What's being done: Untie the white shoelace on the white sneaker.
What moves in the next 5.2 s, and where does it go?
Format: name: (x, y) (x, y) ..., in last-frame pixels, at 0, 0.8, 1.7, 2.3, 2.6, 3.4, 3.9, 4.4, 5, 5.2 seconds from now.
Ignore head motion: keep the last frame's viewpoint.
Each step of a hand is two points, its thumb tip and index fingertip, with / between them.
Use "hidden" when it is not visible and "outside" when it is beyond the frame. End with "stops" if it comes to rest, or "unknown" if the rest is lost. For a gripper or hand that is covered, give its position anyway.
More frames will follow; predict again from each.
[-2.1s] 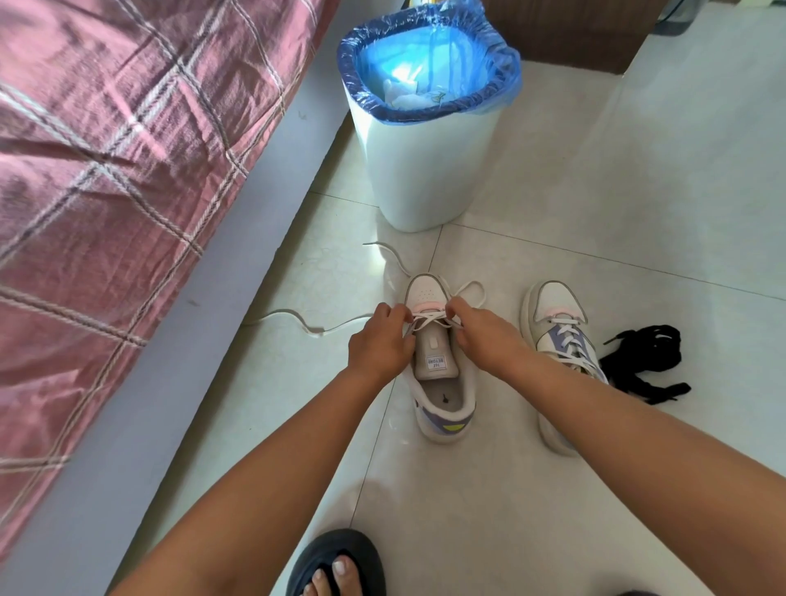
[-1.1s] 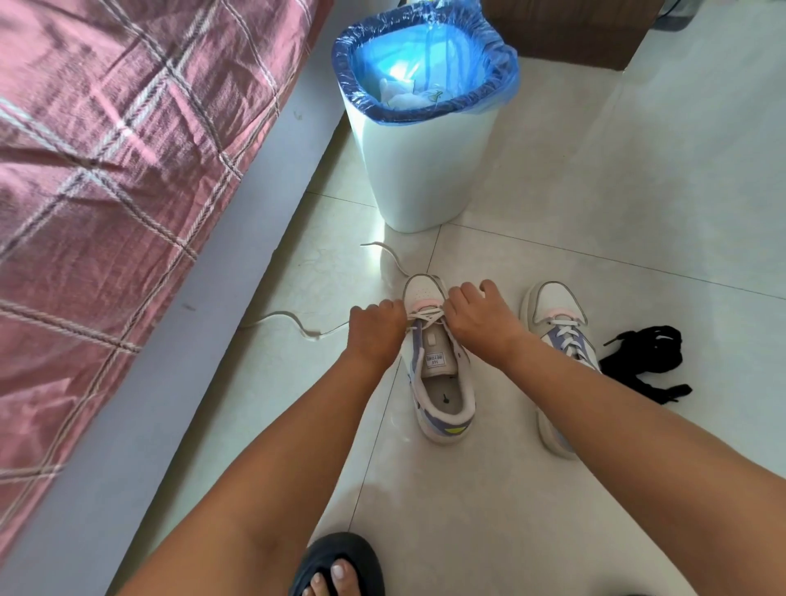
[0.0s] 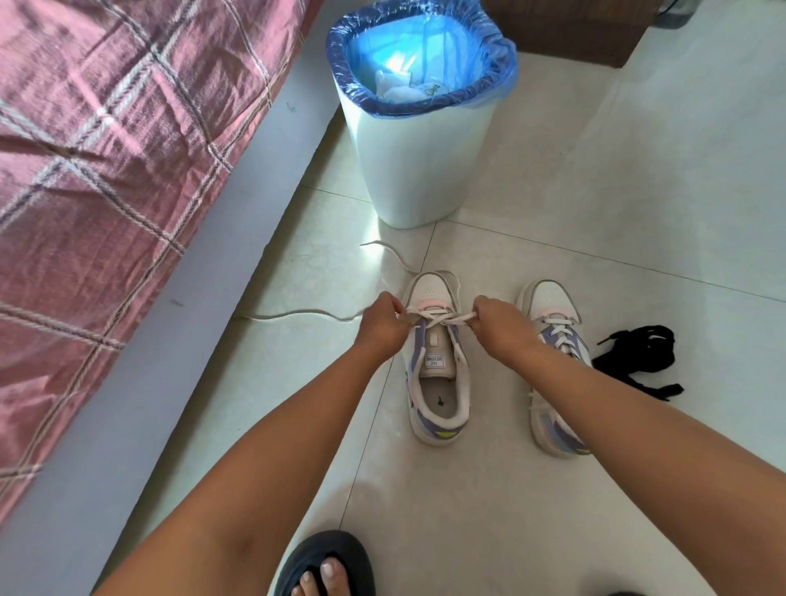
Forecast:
white and purple sneaker: (436, 361) (436, 361) (436, 361) (436, 361) (434, 356) (454, 384) (464, 345) (473, 313) (482, 366) (487, 379)
white shoelace: (436, 317) (439, 313) (437, 313) (425, 312) (431, 306) (460, 329) (447, 299) (466, 196) (512, 50) (504, 174)
left hand: (404, 319)/(401, 313) (400, 312)/(400, 321) (406, 311)/(408, 321) (355, 330)/(346, 326) (419, 291)/(417, 290) (431, 317)/(443, 308) (442, 281)/(428, 291) (443, 155)/(450, 146) outside (504, 31)/(546, 42)
right hand: (474, 315)/(480, 320) (481, 305)/(485, 319) (473, 307)/(472, 319) (524, 275)/(531, 268) (428, 335)/(444, 310) (477, 359)/(472, 350) (493, 328)/(478, 299) (507, 305)/(499, 291) (509, 362)/(502, 339) (466, 329)/(506, 255)

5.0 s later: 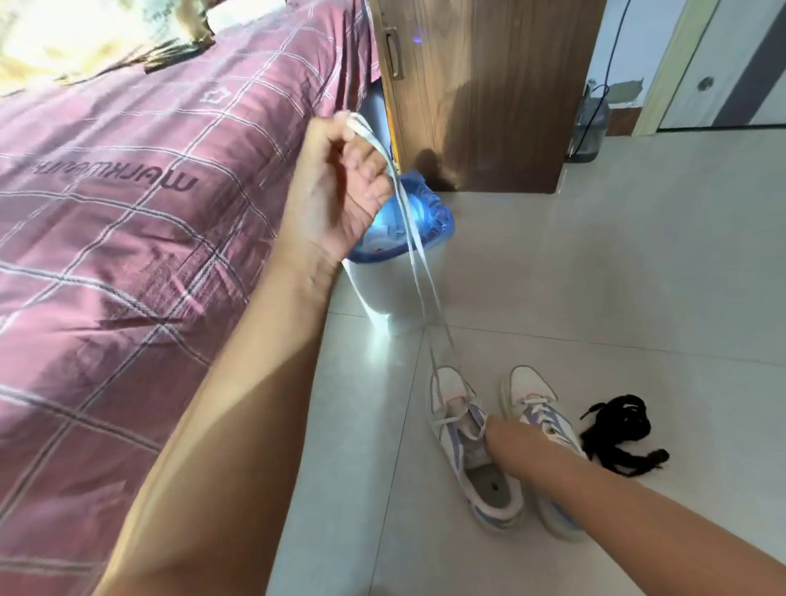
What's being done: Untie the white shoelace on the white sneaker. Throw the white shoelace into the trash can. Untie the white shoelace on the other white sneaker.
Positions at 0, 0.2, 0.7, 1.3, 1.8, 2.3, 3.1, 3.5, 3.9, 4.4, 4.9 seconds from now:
white and purple sneaker: (470, 449) (472, 458) (472, 458) (463, 413) (417, 430) (420, 431) (422, 420) (422, 420) (422, 420) (422, 420) (442, 409)
white shoelace: (413, 246) (428, 304) (384, 323) (475, 359) (486, 382) (630, 242) (508, 278) (431, 276) (395, 206) hidden hidden
left hand: (362, 129)/(352, 147) (413, 231)/(429, 240) (324, 252)/(332, 258) (501, 458)/(453, 412) (421, 453)/(405, 410) (411, 453)/(406, 407) (533, 300)/(534, 298) (414, 223)/(430, 244) (395, 198)/(391, 211) (403, 416)/(403, 381) (446, 443)/(407, 413)
right hand: (498, 443)/(490, 423) (450, 416)/(476, 349) (435, 343)/(438, 372) (508, 284)/(495, 299) (540, 311)/(538, 313) (640, 213)/(669, 205) (515, 249)/(513, 233) (467, 319)/(463, 292) (416, 197)/(411, 190) (568, 347)/(555, 345) (613, 477)/(619, 442)

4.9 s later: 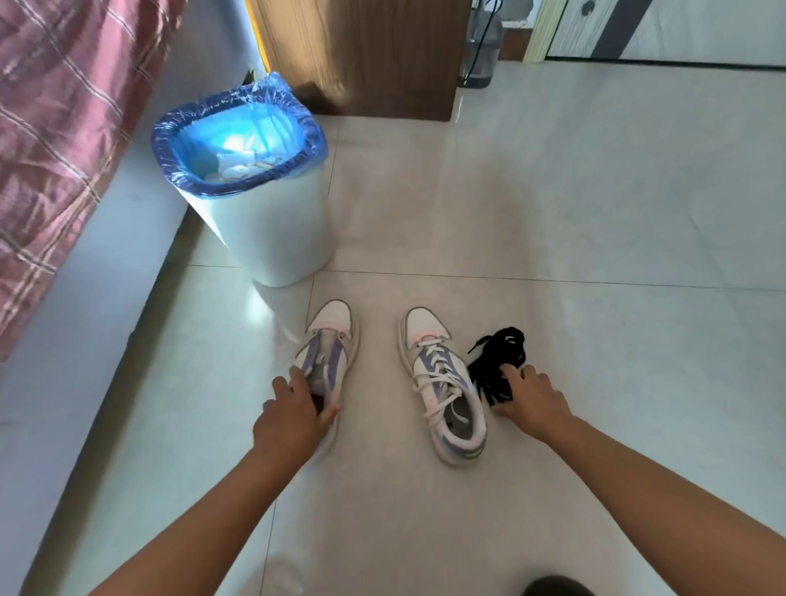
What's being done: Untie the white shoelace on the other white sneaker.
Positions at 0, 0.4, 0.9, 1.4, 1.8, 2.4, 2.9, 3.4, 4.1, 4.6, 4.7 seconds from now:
white and purple sneaker: (324, 366) (333, 353) (347, 382) stops
white shoelace: (440, 375) (440, 375) (449, 368) (451, 356) (441, 354) (441, 361) (438, 363) (438, 354) (446, 391) (443, 376) (443, 375)
bundle of black shoelaces: (497, 360) (527, 361) (543, 368) stops
left hand: (338, 399)/(294, 373) (373, 381)/(350, 355) (447, 380)/(443, 362) (436, 348)/(434, 350) (431, 336)/(434, 339) (441, 373)/(432, 372) (436, 351)/(442, 363) (424, 347)/(433, 355) (312, 407)/(313, 421) (384, 244)/(399, 244) (423, 282)/(413, 256)
right hand: (498, 402)/(505, 369) (515, 381)/(520, 368) (457, 386)/(467, 380) (460, 364)/(459, 368) (441, 362)/(437, 360) (436, 356)/(437, 366) (437, 359)/(444, 372) (445, 329)/(443, 342) (597, 283)/(593, 287) (556, 275)/(557, 280) (529, 247)/(529, 256)

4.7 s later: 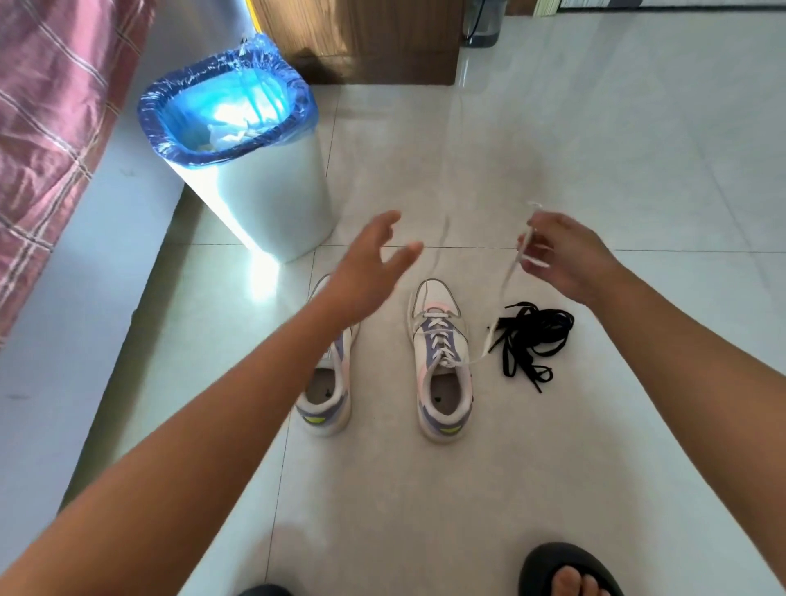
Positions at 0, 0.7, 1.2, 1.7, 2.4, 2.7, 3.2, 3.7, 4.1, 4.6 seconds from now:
white and purple sneaker: (441, 361) (442, 348) (440, 355) (437, 357) (435, 359) (436, 359) (439, 344) (441, 370) stops
white shoelace: (443, 345) (442, 328) (440, 339) (439, 341) (438, 346) (436, 340) (442, 321) (440, 351) stops
left hand: (418, 248)/(408, 222) (427, 357)/(427, 315) (418, 365)/(428, 346) (426, 369)/(429, 366) (355, 309)/(343, 298) (424, 366)/(411, 342) (408, 343)/(385, 303) (437, 371)/(415, 367) (427, 358)/(415, 366) (407, 365)/(401, 352)
right hand: (532, 210)/(532, 219) (453, 355)/(454, 316) (460, 366)/(461, 341) (445, 356)/(454, 338) (555, 293)/(561, 273) (450, 376)/(460, 354) (467, 351)/(483, 342) (453, 367)/(463, 366) (447, 357)/(457, 367) (470, 361)/(471, 354)

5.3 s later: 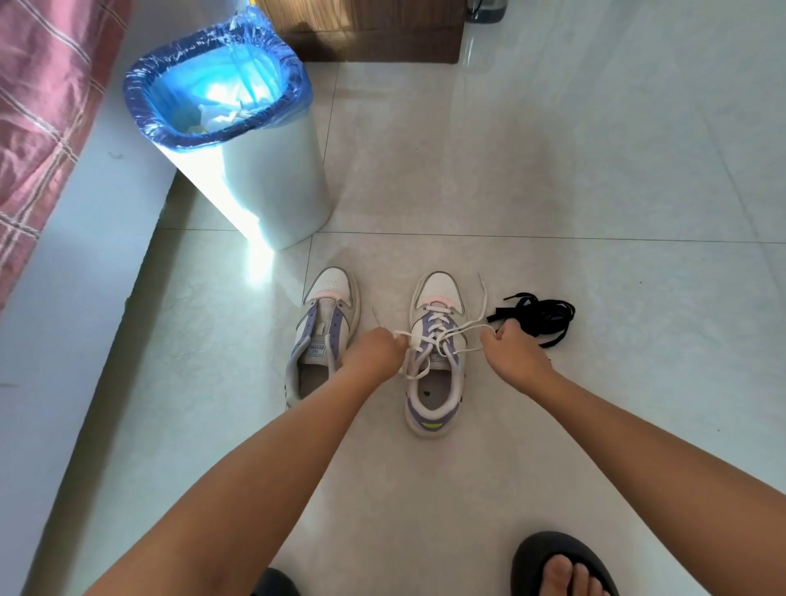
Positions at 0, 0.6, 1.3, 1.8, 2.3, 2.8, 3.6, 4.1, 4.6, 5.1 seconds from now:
white and purple sneaker: (436, 354) (436, 354) (430, 350) (442, 351) (462, 364) (460, 358) (455, 371) (456, 371) (447, 359) (447, 359)
white shoelace: (440, 335) (446, 337) (428, 330) (442, 333) (446, 343) (460, 333) (457, 349) (453, 345) (451, 344) (445, 335)
left hand: (400, 336)/(395, 356) (380, 332)/(372, 332) (355, 360)/(361, 356) (392, 348)/(384, 350) (348, 296)/(347, 283) (452, 349)/(436, 317) (448, 351)/(435, 366) (452, 350)/(445, 362) (434, 346)/(428, 361) (411, 332)/(410, 366)
right hand: (480, 333)/(488, 349) (526, 328)/(538, 339) (578, 345)/(578, 340) (445, 352)/(454, 321) (475, 367)/(481, 341) (473, 351)/(479, 338) (459, 353)/(468, 363) (463, 347)/(471, 348) (478, 341)/(488, 349) (499, 328)/(505, 358)

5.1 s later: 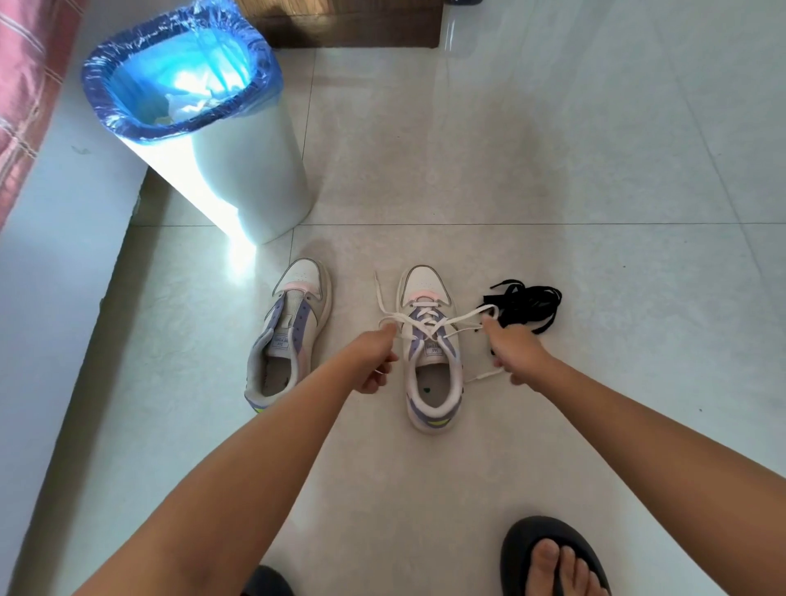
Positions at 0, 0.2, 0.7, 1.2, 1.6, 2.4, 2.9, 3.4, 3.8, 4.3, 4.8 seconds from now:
white and purple sneaker: (430, 349) (430, 349) (430, 349) (430, 349) (430, 349) (395, 354) (430, 358) (425, 366) (429, 357) (424, 360) (416, 352)
white shoelace: (430, 326) (428, 324) (424, 325) (428, 328) (427, 324) (395, 325) (428, 326) (428, 337) (429, 330) (429, 328) (424, 325)
left hand: (396, 324)/(395, 358) (409, 331)/(407, 342) (398, 327)/(392, 340) (377, 332)/(373, 367) (369, 328)/(371, 335) (371, 334)/(372, 352) (421, 347)/(397, 327) (392, 344)/(371, 323) (399, 344)/(417, 330) (413, 356)/(414, 341) (362, 295)/(389, 315)
right hand: (484, 317)/(490, 346) (450, 328)/(460, 337) (451, 330)/(461, 342) (498, 318)/(503, 352) (473, 324)/(478, 337) (403, 345)/(419, 341) (435, 343)/(448, 326) (461, 349)/(467, 334) (464, 349)/(459, 336) (456, 351)/(447, 340) (477, 299)/(478, 334)

